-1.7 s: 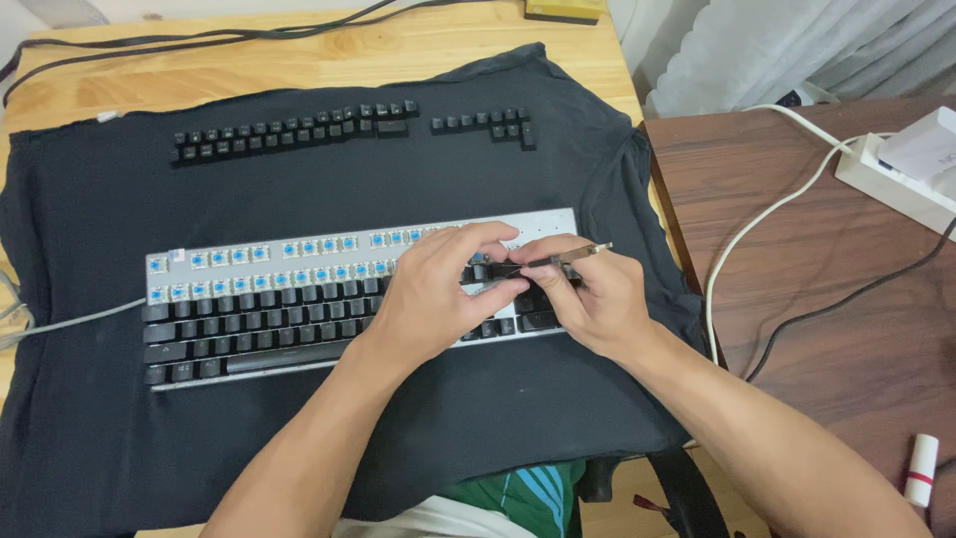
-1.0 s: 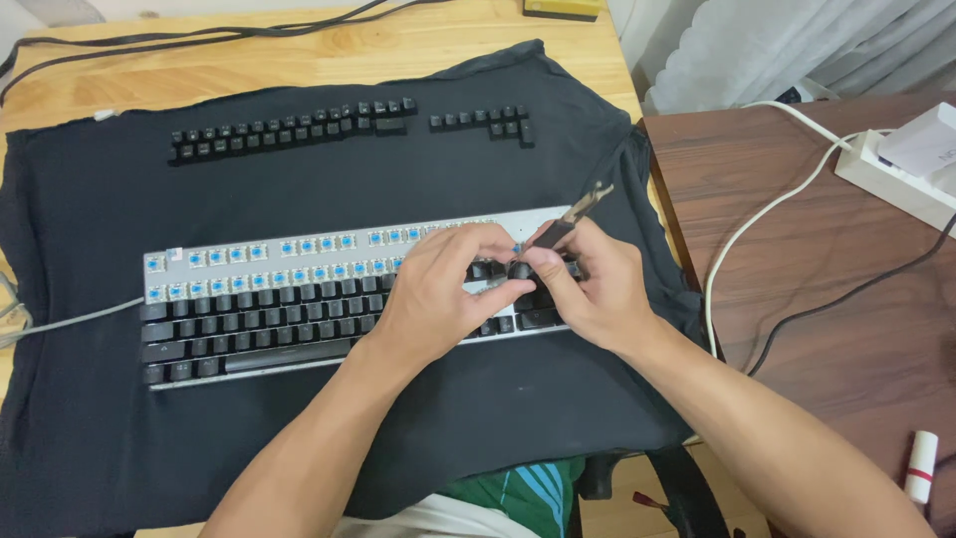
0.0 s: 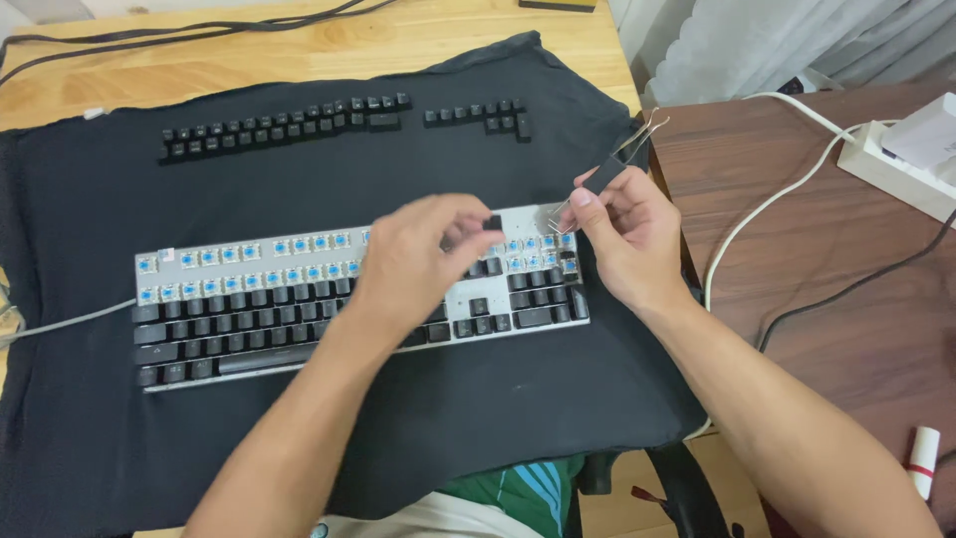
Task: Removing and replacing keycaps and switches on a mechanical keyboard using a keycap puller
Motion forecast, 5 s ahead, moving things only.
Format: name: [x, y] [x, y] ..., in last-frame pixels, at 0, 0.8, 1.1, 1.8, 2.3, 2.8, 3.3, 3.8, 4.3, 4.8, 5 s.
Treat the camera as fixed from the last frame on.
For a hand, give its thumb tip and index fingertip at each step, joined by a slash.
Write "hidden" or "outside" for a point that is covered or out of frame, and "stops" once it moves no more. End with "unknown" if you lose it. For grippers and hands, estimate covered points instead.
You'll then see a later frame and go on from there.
wire keycap puller with black handle: [602, 176] [597, 178] [594, 179] [611, 173] [540, 212] [523, 237] [513, 249] [509, 256] [546, 240] [535, 244] [534, 247]
small black keycap: [491, 224] hidden hidden [476, 124] stops
left hand: [493, 236]/[487, 215] [467, 134]/[463, 116] [468, 133]/[467, 113] [489, 238]/[494, 227] [470, 279]/[478, 249] [470, 282]/[477, 248] [472, 283]/[476, 249] [474, 282]/[477, 244] [474, 281]/[478, 242] [486, 271]/[483, 230] [487, 272]/[491, 236]
right hand: [577, 190]/[573, 185] [575, 195]/[575, 194] [573, 198]/[572, 194] [592, 181]/[585, 176] [520, 223]/[516, 217] [505, 246]/[518, 253] [505, 254]/[495, 249] [497, 260]/[490, 260] [519, 239]/[512, 239] [504, 243]/[502, 242] [501, 246]/[499, 244]

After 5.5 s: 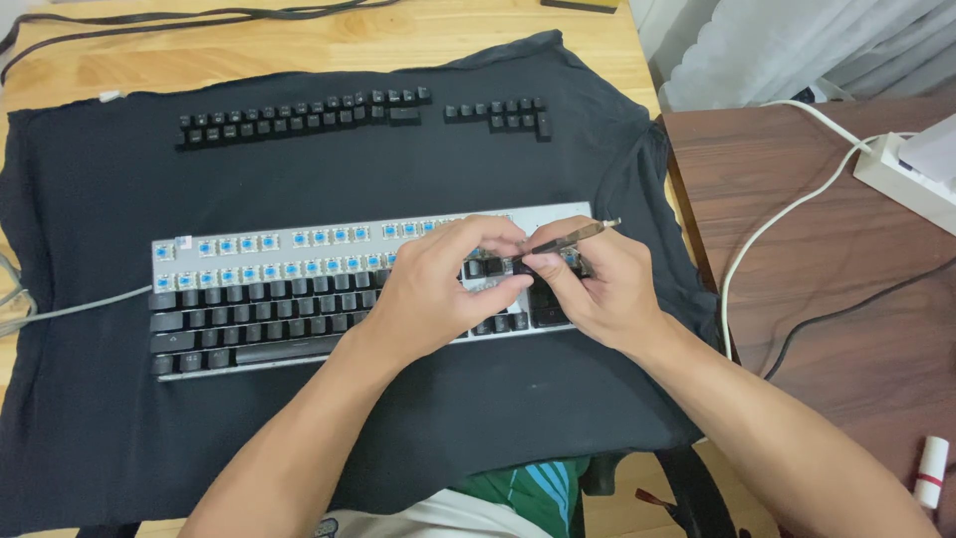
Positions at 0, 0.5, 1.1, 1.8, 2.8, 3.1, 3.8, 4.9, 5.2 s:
wire keycap puller with black handle: [557, 244] [551, 217] [555, 210] [602, 175] [595, 184] [596, 185] [545, 207] [518, 251] [506, 258]
small black keycap: [520, 266] [527, 276] [533, 275] [479, 197] [484, 126] stops
left hand: [522, 279]/[522, 239] [526, 282]/[536, 262] [528, 279]/[541, 257] [482, 208]/[484, 190] [469, 134]/[466, 136] [489, 144]/[487, 130] [502, 277]/[501, 261] [477, 277]/[480, 261] [476, 280]/[478, 261]
right hand: [528, 246]/[526, 243] [539, 244]/[539, 197] [544, 228]/[535, 198] [590, 190]/[583, 166] [581, 204]/[577, 179] [582, 203]/[577, 179] [526, 216]/[518, 204] [509, 255]/[502, 253] [496, 260]/[488, 264]

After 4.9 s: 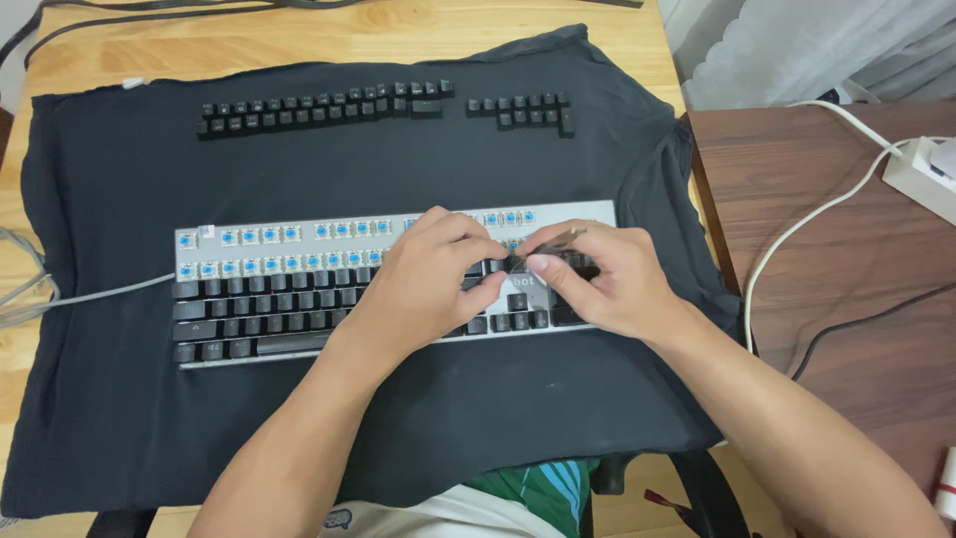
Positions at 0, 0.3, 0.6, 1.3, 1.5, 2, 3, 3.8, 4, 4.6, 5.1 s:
wire keycap puller with black handle: [544, 248] [530, 255] [536, 248] [538, 258] [538, 260] [548, 251] [575, 201] [629, 163] [627, 165] [622, 168] [617, 172]
small black keycap: [497, 266] [497, 266] [497, 266] [497, 266] [497, 266] [500, 261] [520, 265] [485, 131] [484, 124] stops
left hand: [499, 273]/[502, 257] [497, 276]/[500, 257] [501, 277]/[502, 256] [507, 280]/[503, 256] [508, 277]/[502, 253] [512, 274]/[521, 229] [520, 269]/[531, 257] [475, 142]/[480, 123] [474, 133]/[478, 116] [476, 130]/[480, 109] [524, 265]/[526, 246]
right hand: [533, 252]/[527, 250] [520, 256]/[512, 261] [523, 257]/[521, 252] [521, 258]/[514, 254] [524, 257]/[515, 253] [528, 247]/[520, 244] [556, 215]/[554, 210] [605, 175]/[604, 169] [603, 175]/[602, 170] [597, 176]/[593, 179] [596, 181]/[592, 182]

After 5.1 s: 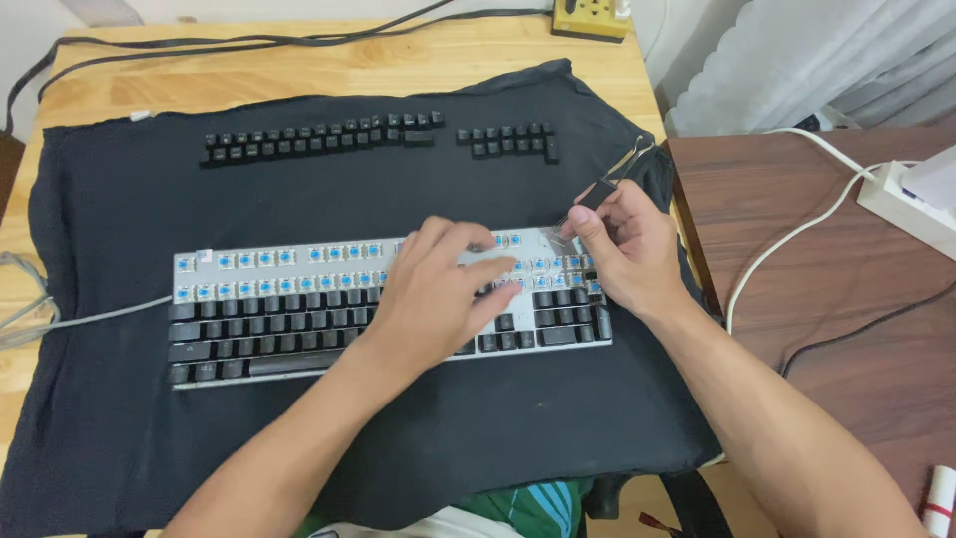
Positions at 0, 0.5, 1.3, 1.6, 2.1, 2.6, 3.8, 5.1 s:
wire keycap puller with black handle: [596, 196] [597, 201] [600, 220] [597, 219] [564, 216] [521, 234] [494, 276] [508, 261]
left hand: [509, 285]/[511, 266] [486, 294]/[494, 288] [489, 291]/[489, 279] [486, 291]/[487, 277] [478, 292]/[484, 278] [479, 292]/[476, 276] [472, 287]/[481, 254] [484, 283]/[475, 245]
right hand: [577, 205]/[573, 205] [576, 210]/[575, 207] [580, 227]/[579, 222] [578, 227]/[578, 222] [541, 230]/[543, 220] [516, 231]/[534, 250] [483, 276]/[478, 274] [483, 266]/[480, 255]

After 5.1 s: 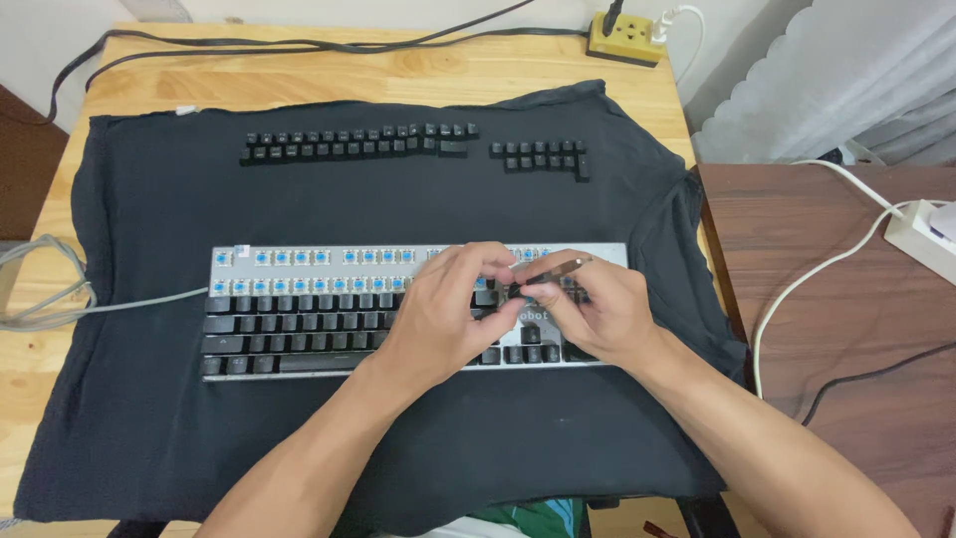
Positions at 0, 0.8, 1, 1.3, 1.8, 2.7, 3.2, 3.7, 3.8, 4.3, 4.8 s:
wire keycap puller with black handle: [547, 276] [554, 249] [558, 247] [566, 236] [562, 241] [556, 245] [555, 245] [561, 240] [562, 235] [588, 228] [577, 236]
small black keycap: [512, 291] [525, 296] [526, 296] [519, 284] [480, 183] [497, 164] stops
left hand: [518, 297]/[514, 259] [521, 299]/[534, 286] [523, 298]/[534, 287] [517, 294]/[529, 278] [478, 192]/[484, 174] [488, 169]/[494, 158] [502, 185]/[505, 172] [478, 292]/[483, 287] [473, 298]/[481, 292] [467, 305]/[469, 293] [468, 309]/[472, 292]
right hand: [522, 280]/[519, 269] [545, 262]/[552, 263] [542, 256]/[549, 258] [546, 246]/[553, 249] [545, 251]/[554, 253] [542, 259]/[549, 255] [541, 257]/[545, 252] [555, 257]/[556, 253] [562, 248]/[561, 247] [586, 226]/[581, 210] [498, 316]/[497, 294]

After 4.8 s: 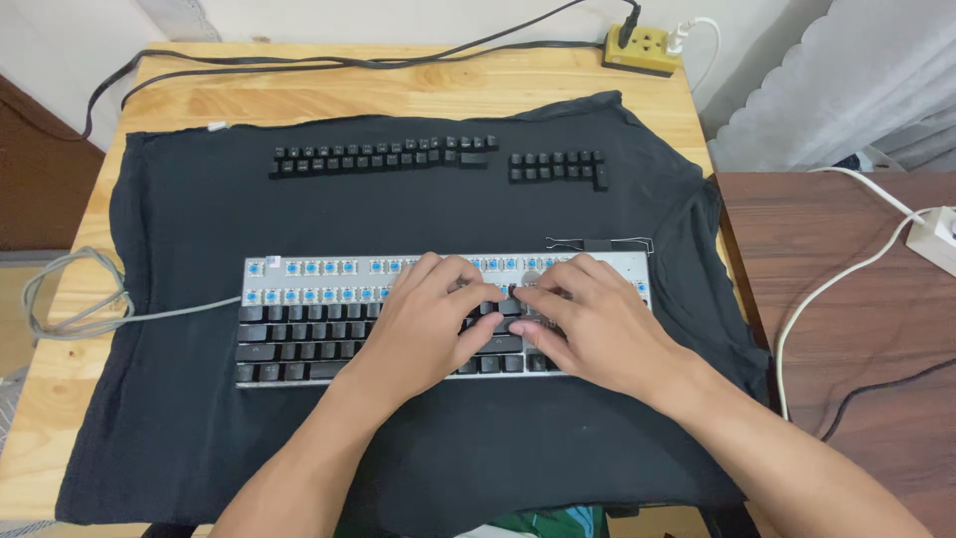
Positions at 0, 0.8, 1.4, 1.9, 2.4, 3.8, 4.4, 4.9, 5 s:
left hand: [493, 317]/[497, 300] [499, 326]/[493, 302] [498, 328]/[492, 302] [499, 323]/[492, 300] [494, 329]/[487, 304] [496, 322]/[490, 308] [499, 321]/[500, 300] [504, 308]/[516, 280] [505, 308]/[518, 279]
right hand: [523, 323]/[521, 302] [523, 323]/[523, 302] [518, 325]/[525, 306] [518, 327]/[527, 306] [518, 328]/[526, 305] [521, 325]/[529, 309] [525, 312]/[528, 311] [534, 304]/[536, 302] [535, 305]/[536, 303]

